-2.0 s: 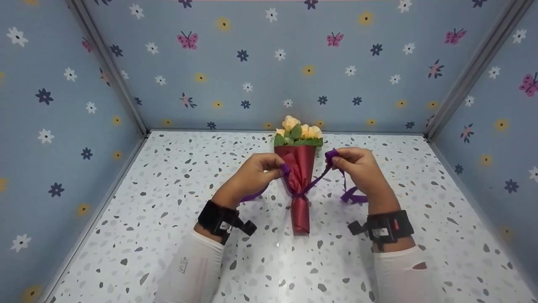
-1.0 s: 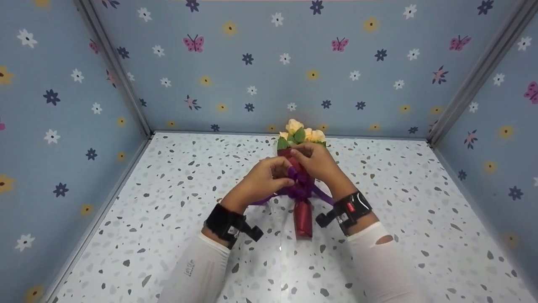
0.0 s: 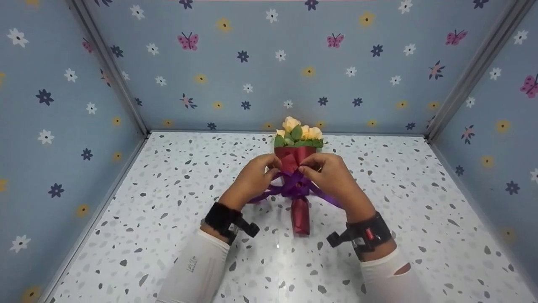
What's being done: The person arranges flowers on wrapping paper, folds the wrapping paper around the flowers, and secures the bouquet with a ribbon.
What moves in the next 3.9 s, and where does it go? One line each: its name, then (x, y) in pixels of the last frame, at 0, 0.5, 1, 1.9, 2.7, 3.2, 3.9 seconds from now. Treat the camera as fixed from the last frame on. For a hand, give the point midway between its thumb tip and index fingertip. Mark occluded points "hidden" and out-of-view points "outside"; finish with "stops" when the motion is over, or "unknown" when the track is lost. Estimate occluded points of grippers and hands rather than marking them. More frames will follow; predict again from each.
purple satin ribbon: (296, 186) (295, 188) (296, 189) (296, 190) (296, 195) (295, 194) (284, 196)
left hand: (274, 168) (261, 183) (262, 189) (257, 191) (285, 184) (288, 173) (278, 170)
right hand: (294, 165) (294, 169) (294, 168) (301, 164) (294, 167) (288, 168) (282, 206)

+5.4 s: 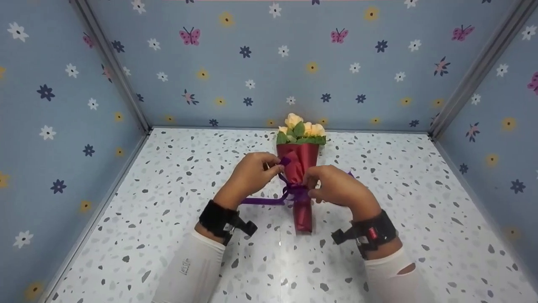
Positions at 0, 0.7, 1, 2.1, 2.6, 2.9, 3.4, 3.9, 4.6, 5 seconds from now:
left hand: (277, 165) (282, 172) (283, 173) stops
right hand: (301, 190) (296, 188) (292, 188) (293, 182) (290, 180) (294, 181) stops

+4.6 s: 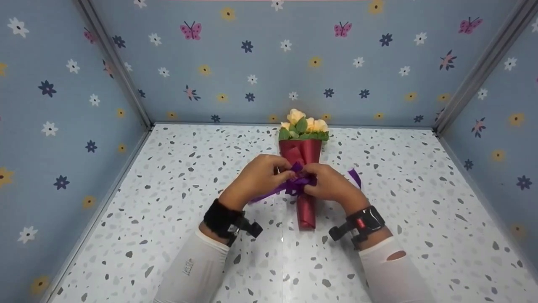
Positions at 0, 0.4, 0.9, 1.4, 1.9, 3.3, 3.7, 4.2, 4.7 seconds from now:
left hand: (288, 171) (288, 171) (287, 171) (288, 171) (285, 170) (253, 183) (247, 185) (237, 191) (229, 191)
right hand: (296, 179) (297, 178) (299, 174) (298, 173) (301, 162) (334, 166) (340, 172) (342, 176) (345, 178)

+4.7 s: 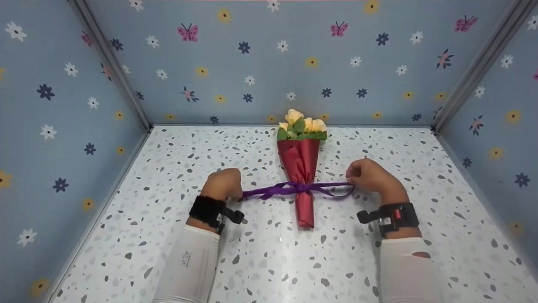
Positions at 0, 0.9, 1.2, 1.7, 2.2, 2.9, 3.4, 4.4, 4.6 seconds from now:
purple satin ribbon: (301, 188) (302, 188) (302, 188) (303, 189) (303, 189) (303, 189) (305, 193) stops
left hand: (228, 192) (222, 192) (223, 192) (238, 189) (275, 195) (278, 198) (274, 199) (303, 196) (296, 198)
right hand: (343, 177) (350, 181) (351, 181) (338, 174) (320, 187) (324, 194) stops

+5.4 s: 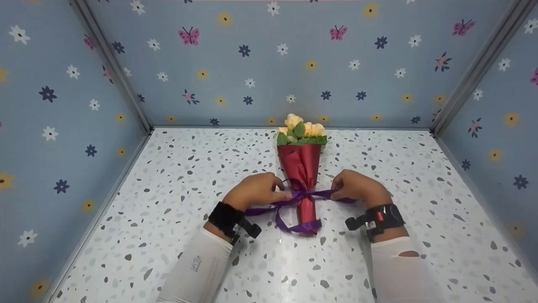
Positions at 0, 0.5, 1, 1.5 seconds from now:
left hand: (280, 195) (260, 175) (240, 167) (261, 169)

